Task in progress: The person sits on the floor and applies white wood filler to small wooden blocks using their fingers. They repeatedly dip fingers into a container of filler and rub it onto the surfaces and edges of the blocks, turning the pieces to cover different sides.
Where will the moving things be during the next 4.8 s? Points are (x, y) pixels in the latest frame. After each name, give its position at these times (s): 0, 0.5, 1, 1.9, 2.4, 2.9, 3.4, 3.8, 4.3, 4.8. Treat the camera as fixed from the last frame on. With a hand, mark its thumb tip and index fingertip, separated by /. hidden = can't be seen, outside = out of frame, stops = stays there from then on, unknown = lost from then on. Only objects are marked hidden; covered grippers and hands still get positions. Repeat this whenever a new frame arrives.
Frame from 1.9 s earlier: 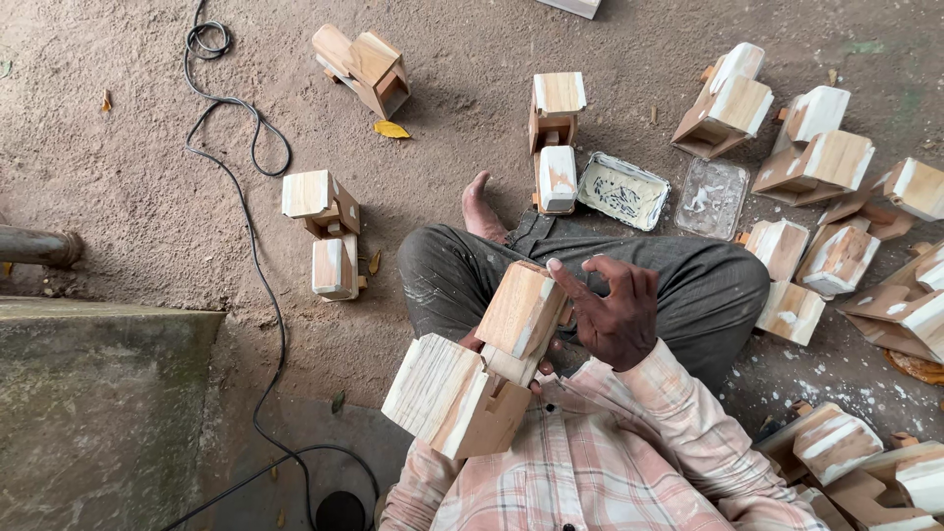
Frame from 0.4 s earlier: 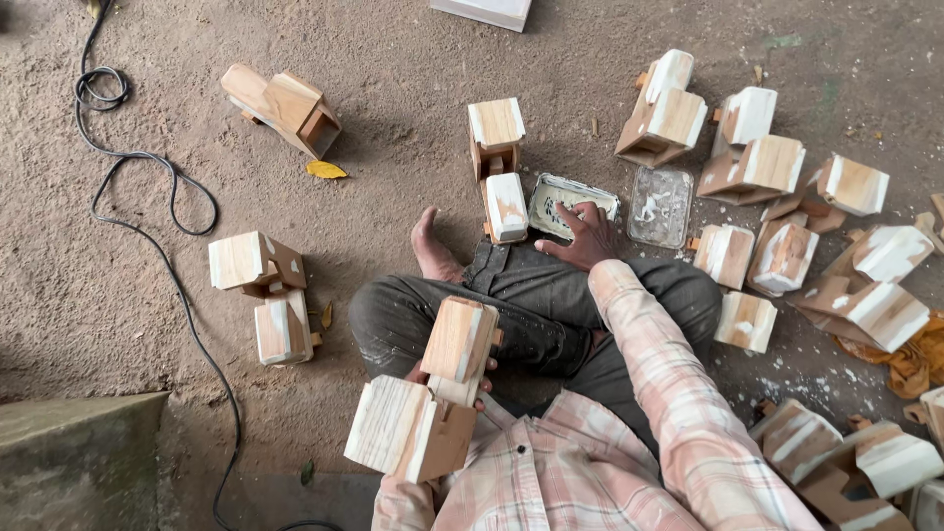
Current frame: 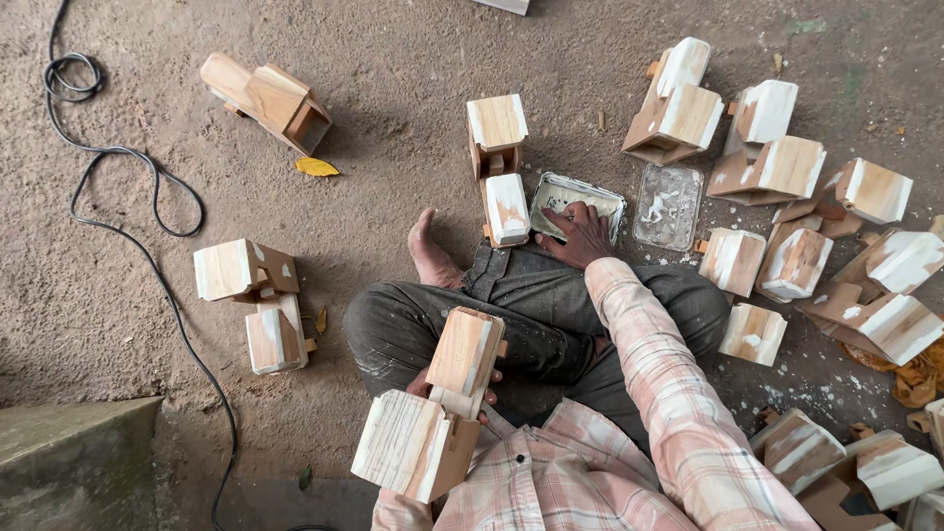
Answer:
wooden toy truck body: (440, 404) (438, 403) (449, 387) (446, 380) (448, 372) (446, 376) (444, 375) (444, 376) (441, 379) (435, 398)
left hand: (419, 207)/(429, 193) (441, 217)/(423, 196) (435, 212)/(422, 190) (440, 207)/(422, 186) (414, 207)/(430, 186) (431, 353)/(458, 344) (442, 362)/(470, 355) (441, 364)/(470, 355) (442, 368)/(470, 356) (436, 380)/(464, 365)
right hand: (532, 241)/(540, 207) (540, 234)/(548, 206) (534, 357)/(525, 320) (518, 354)/(487, 337) (507, 366)/(476, 351) (505, 378)/(470, 374) (530, 326)/(483, 319) (537, 319)/(492, 318) (531, 314)/(490, 301) (529, 332)/(489, 313)

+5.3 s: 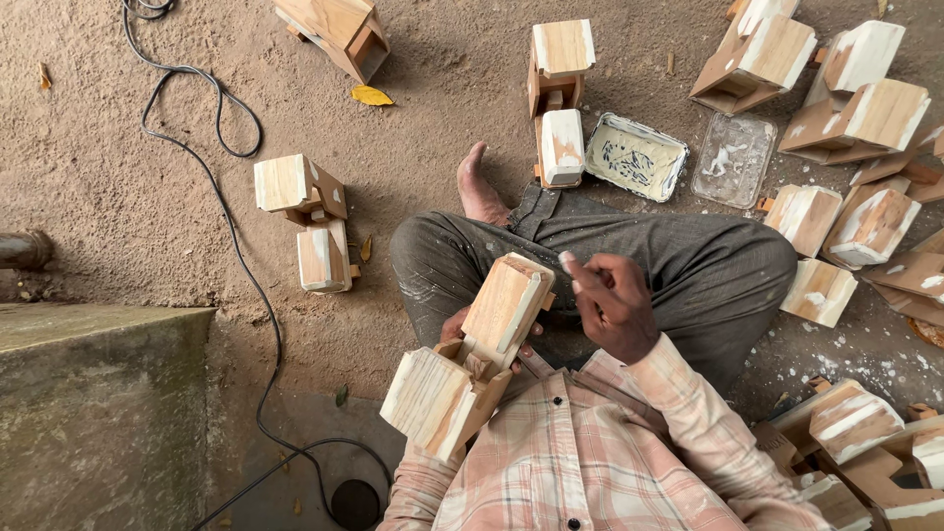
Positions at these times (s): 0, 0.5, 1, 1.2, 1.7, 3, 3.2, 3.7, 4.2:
wooden toy truck body: (472, 355) (473, 345) (496, 350) (499, 348) (505, 349) (485, 355) (486, 359) (488, 360) (509, 348)
left hand: (475, 334)/(502, 319) (469, 334)/(492, 313) (482, 307)/(525, 308) (476, 315)/(500, 301) (479, 314)/(504, 303) (475, 305)/(527, 311) (475, 311)/(527, 317) (479, 313)/(526, 312) (490, 302)/(534, 301)
right hand: (585, 288)/(564, 262) (536, 342)/(512, 322) (563, 320)/(545, 297) (544, 345)/(528, 322) (541, 349)/(527, 328) (590, 194)/(605, 159) (577, 204)/(593, 172) (588, 203)/(596, 176) (596, 322)/(583, 284)

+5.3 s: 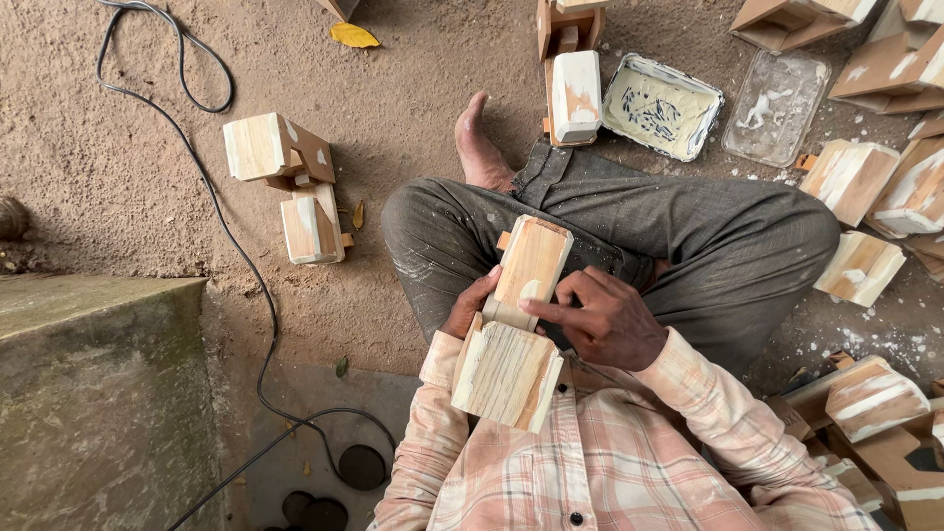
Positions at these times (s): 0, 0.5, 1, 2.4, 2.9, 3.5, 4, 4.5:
right hand: (564, 314)/(526, 301) (562, 314)/(523, 294) (562, 317)/(522, 295) (564, 323)/(537, 304) (645, 190)/(647, 158) (597, 158)/(619, 114) (599, 154)/(612, 129) (615, 247)/(611, 224)

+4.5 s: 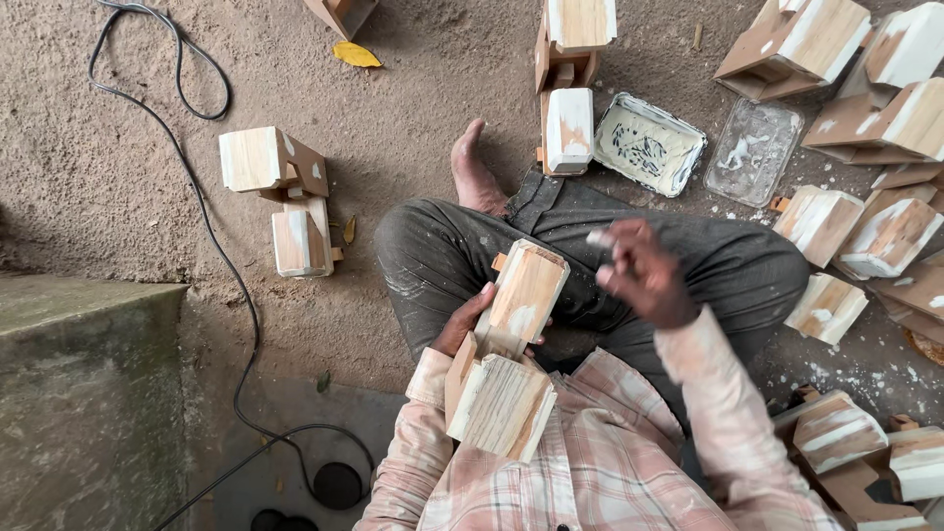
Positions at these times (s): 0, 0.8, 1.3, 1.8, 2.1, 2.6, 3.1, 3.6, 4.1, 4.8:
right hand: (602, 272)/(599, 249) (569, 311)/(552, 284) (580, 312)/(556, 290) (569, 326)/(543, 303) (561, 323)/(542, 292) (559, 339)/(541, 316) (543, 348)/(529, 314) (546, 340)/(531, 290) (569, 295)/(571, 250) (589, 167)/(623, 119)

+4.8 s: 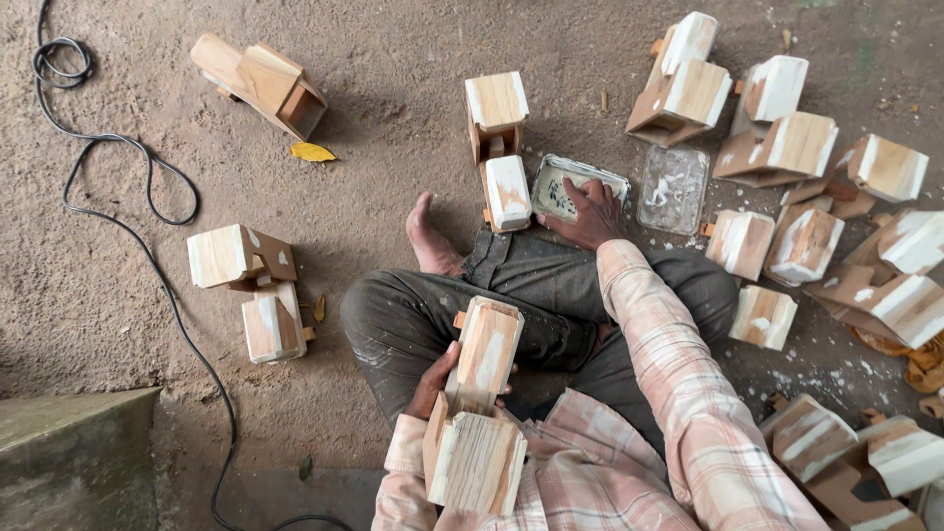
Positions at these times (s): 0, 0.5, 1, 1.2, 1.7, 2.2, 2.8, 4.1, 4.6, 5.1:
wooden toy truck body: (476, 406) (478, 418) (479, 417) (479, 418) (482, 403) (496, 400) (499, 396) (492, 397) stops
right hand: (538, 222)/(561, 177) (533, 219)/(559, 181) (532, 223)/(555, 178) (532, 224)/(552, 185) (563, 239)/(557, 206) (531, 387)/(505, 359) (521, 385)/(493, 358) (513, 405)/(482, 386) (536, 398)/(504, 381) (530, 391)/(499, 378)

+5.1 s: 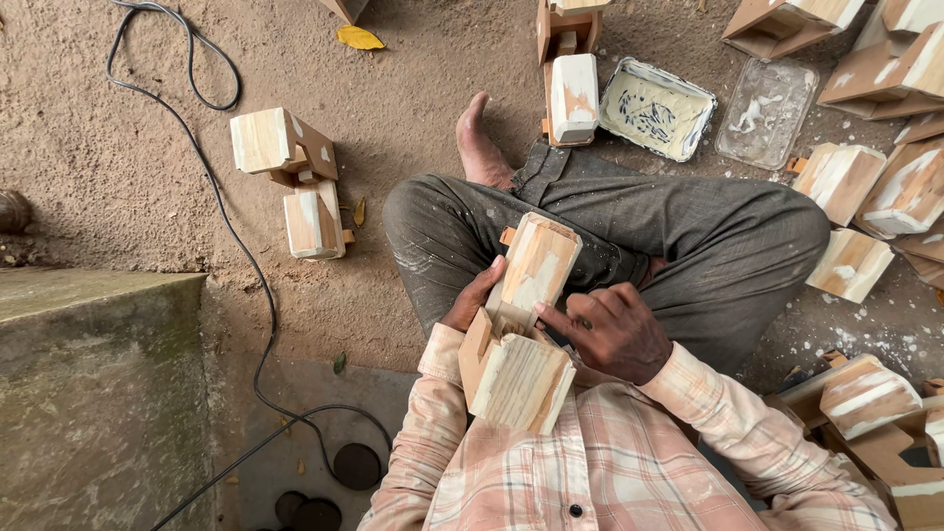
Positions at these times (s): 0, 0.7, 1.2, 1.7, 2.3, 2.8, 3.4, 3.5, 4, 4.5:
wooden toy truck body: (522, 323) (521, 326) (512, 327) (510, 340) (514, 343) (520, 334) (525, 327) stops
right hand: (570, 322)/(541, 305) (559, 338)/(534, 318) (658, 158)/(658, 129) (626, 137)/(628, 102) (631, 141)/(638, 106) (612, 271)/(600, 244) (585, 272)/(564, 248) (582, 276)/(563, 253) (604, 275)/(586, 248) (595, 274)/(575, 248)

